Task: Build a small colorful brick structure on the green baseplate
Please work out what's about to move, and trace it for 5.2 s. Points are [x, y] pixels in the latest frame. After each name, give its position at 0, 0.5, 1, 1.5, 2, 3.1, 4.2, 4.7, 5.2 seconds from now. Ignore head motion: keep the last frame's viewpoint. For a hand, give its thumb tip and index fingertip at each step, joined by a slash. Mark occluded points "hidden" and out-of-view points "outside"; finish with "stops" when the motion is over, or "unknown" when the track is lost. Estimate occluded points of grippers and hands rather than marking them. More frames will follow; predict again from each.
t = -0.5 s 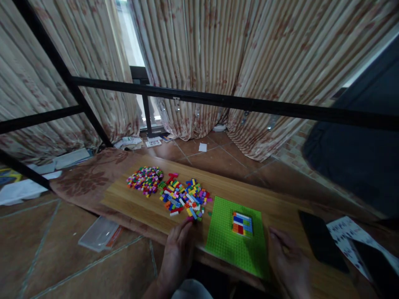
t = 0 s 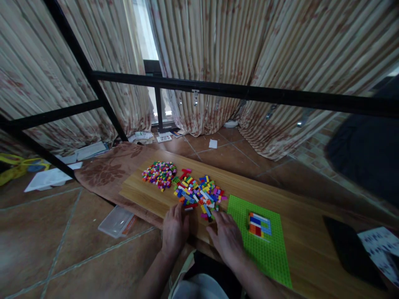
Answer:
short white brick: [188, 208] [191, 209] [195, 210] [214, 226] [238, 239] [256, 229] [226, 221] hidden hidden
left hand: [184, 216]/[183, 204] [190, 208]/[192, 206] [195, 214]/[196, 208] [214, 230]/[219, 227] [237, 241]/[240, 234] [259, 229]/[253, 219] [228, 226]/[231, 220] [195, 209]/[200, 204] [194, 211]/[198, 205]
right hand: [211, 225]/[208, 212] [212, 215]/[207, 209] [204, 215]/[201, 210] [218, 229]/[214, 223] [244, 245]/[240, 243] [258, 239]/[256, 223] [239, 228]/[234, 220] [203, 192]/[202, 194] [206, 196]/[205, 195]

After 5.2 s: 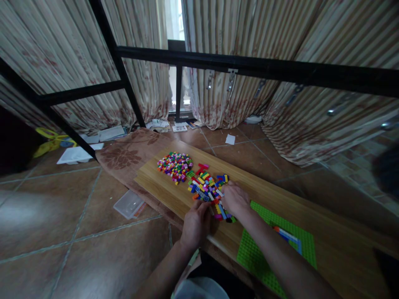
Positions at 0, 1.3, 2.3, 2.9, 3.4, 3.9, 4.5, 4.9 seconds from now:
long white brick: hidden [267, 263] [278, 231] [279, 229] [280, 231] stops
left hand: [209, 211]/[215, 206] [274, 269]/[268, 277] [280, 226]/[280, 232] [280, 229]/[282, 230] [281, 230]/[280, 231] [279, 231]/[280, 231] [281, 231]/[281, 237] [265, 236]/[265, 244]
right hand: [223, 196]/[222, 195] [267, 285]/[264, 260] [278, 240]/[279, 224] [283, 236]/[279, 225] [288, 227]/[280, 225] [284, 225]/[278, 224] [284, 225]/[279, 225] [308, 228]/[297, 225]

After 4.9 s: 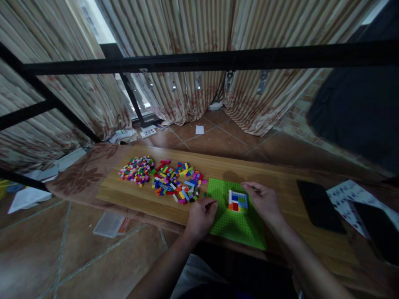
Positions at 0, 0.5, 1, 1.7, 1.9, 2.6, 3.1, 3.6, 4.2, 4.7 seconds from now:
long light blue brick: [190, 184] [190, 184] [198, 196] [216, 221] [225, 221] [236, 196] [233, 196] stops
left hand: [215, 203]/[218, 208] [196, 210]/[202, 207] [196, 210]/[202, 208] [216, 215]/[220, 217] [229, 227]/[231, 223] [223, 198]/[224, 195] [230, 190]/[231, 194] stops
right hand: [243, 184]/[240, 185] [194, 188]/[190, 185] [186, 183]/[188, 185] [216, 217]/[212, 210] [228, 228]/[222, 213] [238, 204]/[236, 189] [232, 203]/[231, 189] stops

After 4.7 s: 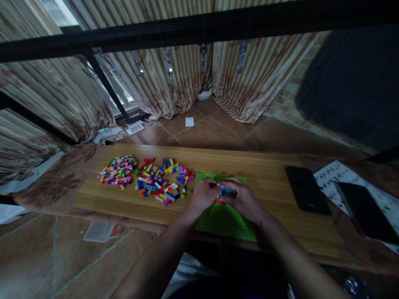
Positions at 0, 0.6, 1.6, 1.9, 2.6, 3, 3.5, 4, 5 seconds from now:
long white brick: [171, 188] [171, 188] [171, 188] [171, 188] [171, 190] [172, 187] [182, 213] [207, 225] [229, 233]
left hand: [218, 187]/[221, 188] [213, 185]/[218, 192] [218, 194]/[217, 189] [185, 211]/[190, 204] [164, 210]/[167, 199] [163, 210]/[164, 199] [182, 218]/[186, 220] [209, 231]/[211, 236] [226, 226]/[225, 216]
right hand: [220, 197]/[218, 186] [237, 194]/[238, 179] [234, 198]/[236, 188] [205, 198]/[203, 189] [173, 192]/[171, 189] [172, 189]/[174, 189] [183, 222]/[183, 210] [213, 240]/[204, 225] [231, 246]/[220, 224]

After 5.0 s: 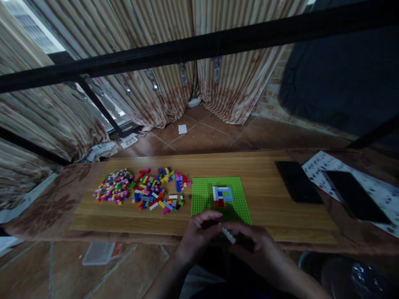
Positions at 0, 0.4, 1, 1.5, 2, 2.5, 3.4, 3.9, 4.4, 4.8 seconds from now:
long white brick: [228, 235] [224, 237] [223, 234] [222, 193] [219, 193] stops
left hand: [224, 228]/[223, 218] [224, 234]/[224, 222] [228, 237]/[222, 213] [207, 197]/[206, 192] [216, 191]/[212, 185] [218, 193]/[213, 186] [194, 211]/[196, 205] [173, 220]/[180, 218] [163, 223]/[169, 221] [147, 222]/[147, 215]
right hand: [232, 248]/[219, 227] [227, 251]/[216, 225] [229, 249]/[220, 225] [223, 201]/[221, 187] [220, 201]/[218, 187] [219, 202]/[218, 188] [232, 196]/[230, 191] [182, 212]/[176, 208] [171, 201]/[167, 201] [167, 207]/[166, 208]

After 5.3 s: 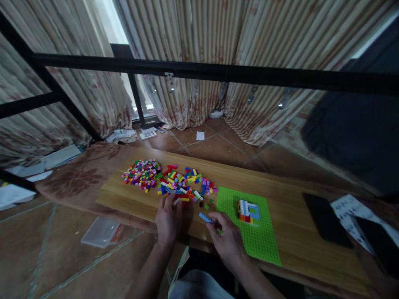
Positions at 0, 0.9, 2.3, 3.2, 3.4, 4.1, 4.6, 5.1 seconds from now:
long light blue brick: [206, 218] [256, 243] [251, 206] [251, 210] [251, 210] [251, 210] [251, 210] hidden
left hand: [181, 202]/[180, 196] [264, 258]/[267, 252] [249, 206]/[242, 197] [231, 219]/[230, 212] [203, 222]/[205, 214] [181, 206]/[183, 199] [183, 206]/[184, 206] [183, 204]/[184, 202]
right hand: [211, 222]/[208, 219] [263, 262]/[254, 237] [250, 215]/[247, 201] [266, 223]/[263, 214] [234, 230]/[228, 222] [203, 204]/[199, 205] [202, 186]/[201, 182] [178, 176]/[177, 173]

